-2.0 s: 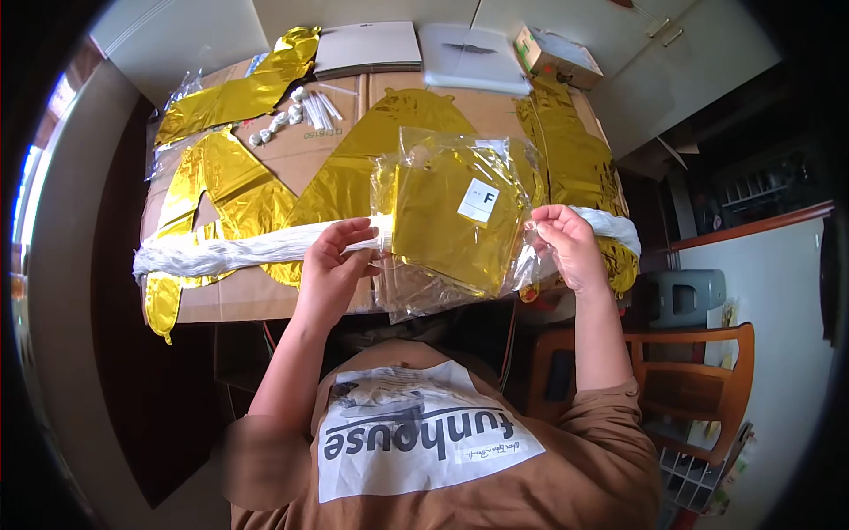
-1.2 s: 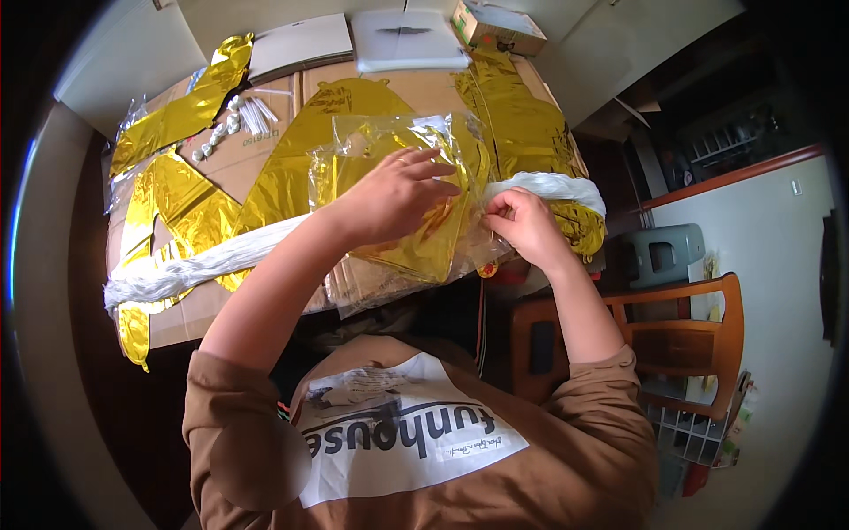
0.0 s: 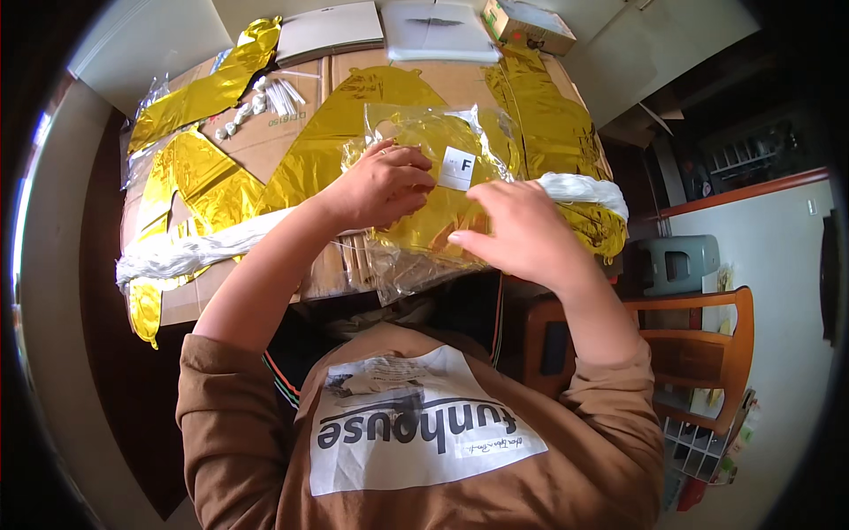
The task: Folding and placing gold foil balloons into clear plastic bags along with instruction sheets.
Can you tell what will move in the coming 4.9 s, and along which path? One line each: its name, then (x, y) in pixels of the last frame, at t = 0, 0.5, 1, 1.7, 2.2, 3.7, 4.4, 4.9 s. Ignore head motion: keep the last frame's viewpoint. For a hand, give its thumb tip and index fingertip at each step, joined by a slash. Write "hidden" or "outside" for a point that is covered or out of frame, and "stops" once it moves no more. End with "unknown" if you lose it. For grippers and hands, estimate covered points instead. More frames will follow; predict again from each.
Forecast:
clear plastic bag labeled F: (435, 201) (450, 208) (451, 215) (440, 189) (444, 188) (391, 172) (354, 131) (354, 131)
stack of gold foil F balloons: (424, 212) (434, 210) (430, 204) (432, 198) (438, 192) (621, 193) (582, 22) (444, 192)
left hand: (417, 200)/(429, 183) (415, 198)/(428, 180) (430, 269)/(427, 256) (474, 264)/(466, 253) (442, 253)/(433, 237) (308, 149)/(314, 124) (279, 132)/(455, 149) (352, 100)/(407, 100)
right hand: (470, 231)/(483, 202) (486, 327)/(490, 295) (491, 337)/(493, 317) (499, 226)/(495, 222) (479, 223)/(476, 218) (702, 245)/(684, 201) (667, 155)/(665, 119) (552, 211)/(553, 202)

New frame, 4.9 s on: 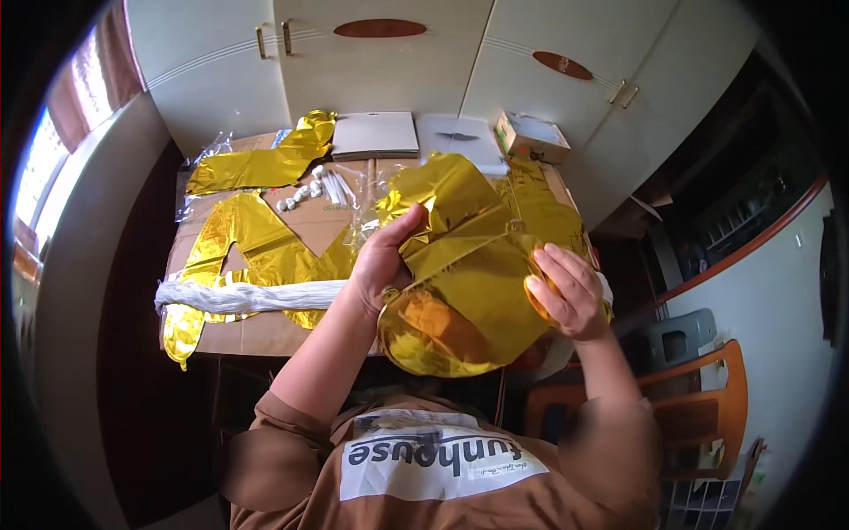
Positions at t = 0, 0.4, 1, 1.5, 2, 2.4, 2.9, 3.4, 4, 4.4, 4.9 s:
stack of gold foil F balloons: (464, 272) (490, 216) (475, 258) (349, 316) (327, 324) (314, 313) (301, 316) (301, 298) (299, 276) (354, 238) (487, 204)
long bundle of white strings: (312, 294) (312, 294) (312, 294) (312, 294) (549, 280) (550, 282) (555, 291) (552, 307) (487, 365) (331, 281) (331, 281)
left hand: (410, 204)/(443, 208) (454, 137)/(480, 140) (361, 149)/(395, 150) (246, 250)/(273, 228) (205, 271)/(234, 245) (197, 272)/(224, 246) (179, 268)/(193, 246) (179, 250)/(201, 220) (158, 239)/(192, 212) (230, 149)/(244, 121) (425, 104)/(452, 118)
right hand: (536, 285)/(535, 277) (523, 268)/(536, 237) (585, 339)/(554, 285) (569, 342)/(560, 319) (585, 289)/(585, 277) (594, 287)/(595, 274) (613, 312)/(610, 308) (597, 378)/(588, 372) (458, 419)/(466, 411) (600, 305)/(585, 275) (567, 268)/(552, 240)

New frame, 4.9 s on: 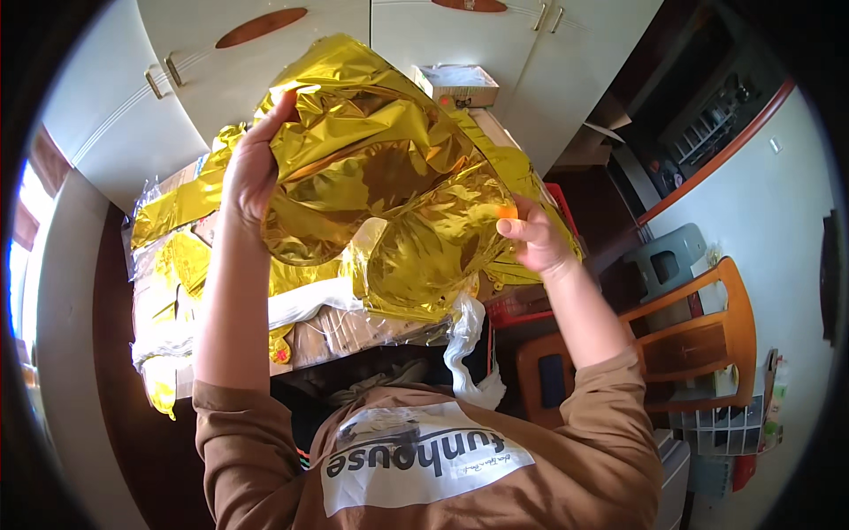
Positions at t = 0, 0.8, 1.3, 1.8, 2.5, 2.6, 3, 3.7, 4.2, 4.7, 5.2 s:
clear plastic bag labeled F: (337, 197) (337, 197) (337, 197) (337, 197) (337, 197) (337, 197) (337, 197) (337, 197) (337, 197) (337, 197) (340, 216)
stack of gold foil F balloons: (385, 179) (552, 83) (627, 90) (597, 232) (513, 191) (509, 187) (502, 183) (499, 187) (489, 195) stops
left hand: (284, 95)/(321, 98) (389, 118)/(462, 117) (465, 206)/(556, 245) (480, 175)/(487, 180) (455, 148)/(450, 146) (457, 141)/(450, 140) (446, 135)/(422, 122) (396, 285)/(400, 257) (324, 341)/(324, 316) (310, 316)/(298, 284) (312, 256)/(323, 240)
right hand: (502, 225)/(481, 195) outside (659, 10)/(671, 7) (681, 259)/(680, 229) (529, 248)/(527, 234) (521, 244)/(519, 229) (509, 246)/(507, 234) (512, 254)/(513, 226) (456, 359)/(460, 353) (399, 381)/(404, 382) (479, 270)/(479, 278)

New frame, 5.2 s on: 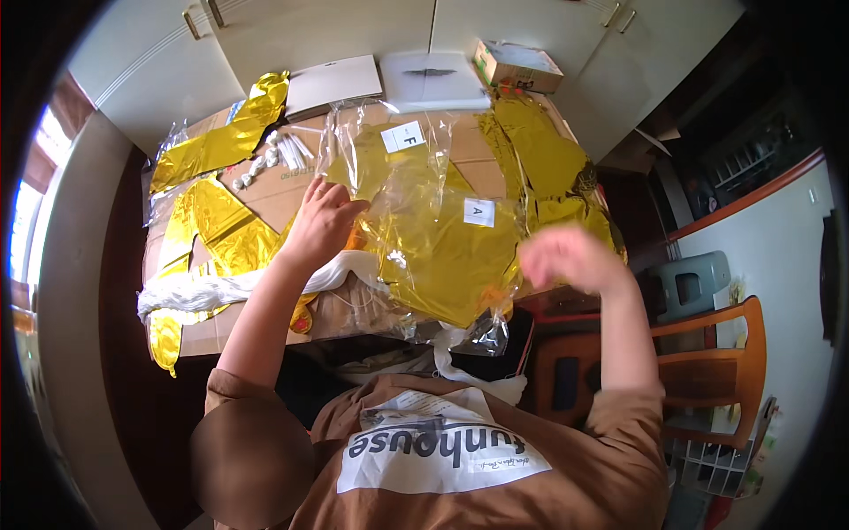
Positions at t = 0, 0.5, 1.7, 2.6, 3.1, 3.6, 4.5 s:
clear plastic bag labeled F: (387, 179) (503, 146) (641, 337) (602, 238) (631, 254) (631, 254) (616, 233)
stack of gold foil F balloons: (547, 166) (547, 166) (567, 196) (609, 174) (568, 195) (567, 193) (612, 173)
left hand: (350, 218)/(365, 202) (425, 178)/(455, 162) (583, 270)/(582, 255) (608, 179)/(604, 169) (573, 257)/(577, 253) (578, 257)/(578, 251) (596, 179)/(600, 169)
right hand: (532, 263)/(530, 270) (544, 160)/(521, 156) (663, 356)/(665, 341) (613, 247)/(619, 242) (633, 272)/(651, 261) (634, 280)/(650, 271) (556, 227)/(564, 204)

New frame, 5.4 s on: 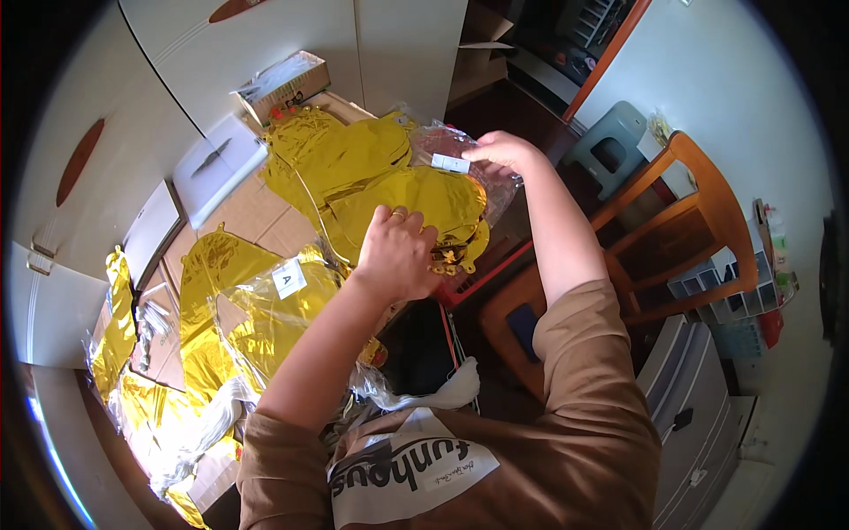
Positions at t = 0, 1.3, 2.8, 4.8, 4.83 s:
stack of gold foil F balloons: (378, 179) (374, 179) (351, 189) stops
clear bag labeled A with gold balloons: (272, 318) (272, 318) (272, 318) (287, 248) (284, 255)
left hand: (436, 270)/(423, 241) (340, 203)/(294, 183) (212, 265)/(196, 241) (192, 411)/(174, 379) (192, 433)/(171, 400)
right hand: (465, 155)/(473, 152) (384, 142)/(393, 113) (315, 168)/(312, 152) (264, 201)/(262, 188) (256, 203)/(251, 189)

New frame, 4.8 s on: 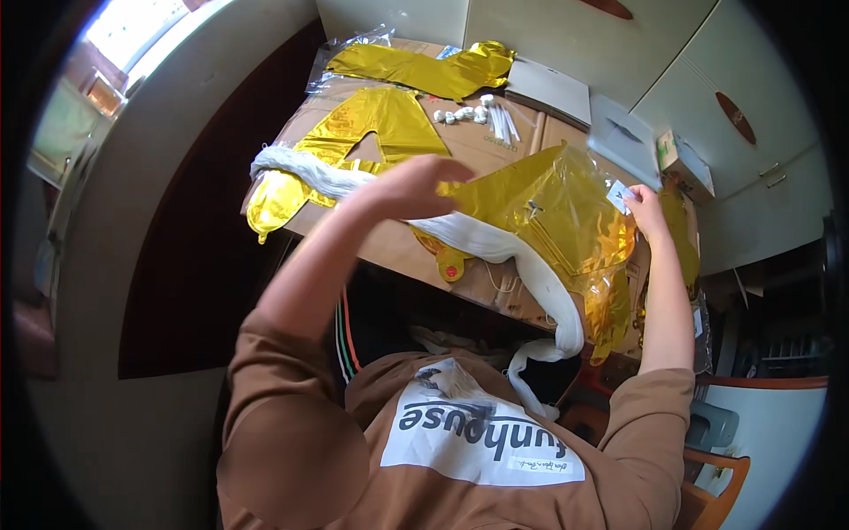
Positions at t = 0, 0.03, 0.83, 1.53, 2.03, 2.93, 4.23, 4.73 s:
long bundle of white strings: (497, 244) (497, 244) (435, 240) (297, 275) (302, 284) (425, 357) (437, 344) (437, 344)
flat gold foil letter balloon: (504, 196) (504, 196) (504, 196) (504, 196) (504, 196) (504, 196) (504, 196) (521, 204)
left hand: (462, 204)/(475, 172) (428, 208)/(446, 171) (335, 197)/(342, 181) (149, 204)/(152, 187) (134, 228)/(135, 205) (306, 357)/(297, 332) (400, 206)/(396, 184) (407, 213)/(401, 187)
right hand: (622, 197)/(626, 189) (623, 194)/(629, 184) (519, 313)/(547, 258) (434, 360)/(443, 312) (507, 357)/(503, 352) (528, 393)/(525, 389) (579, 280)/(581, 273) (499, 279)/(490, 254)

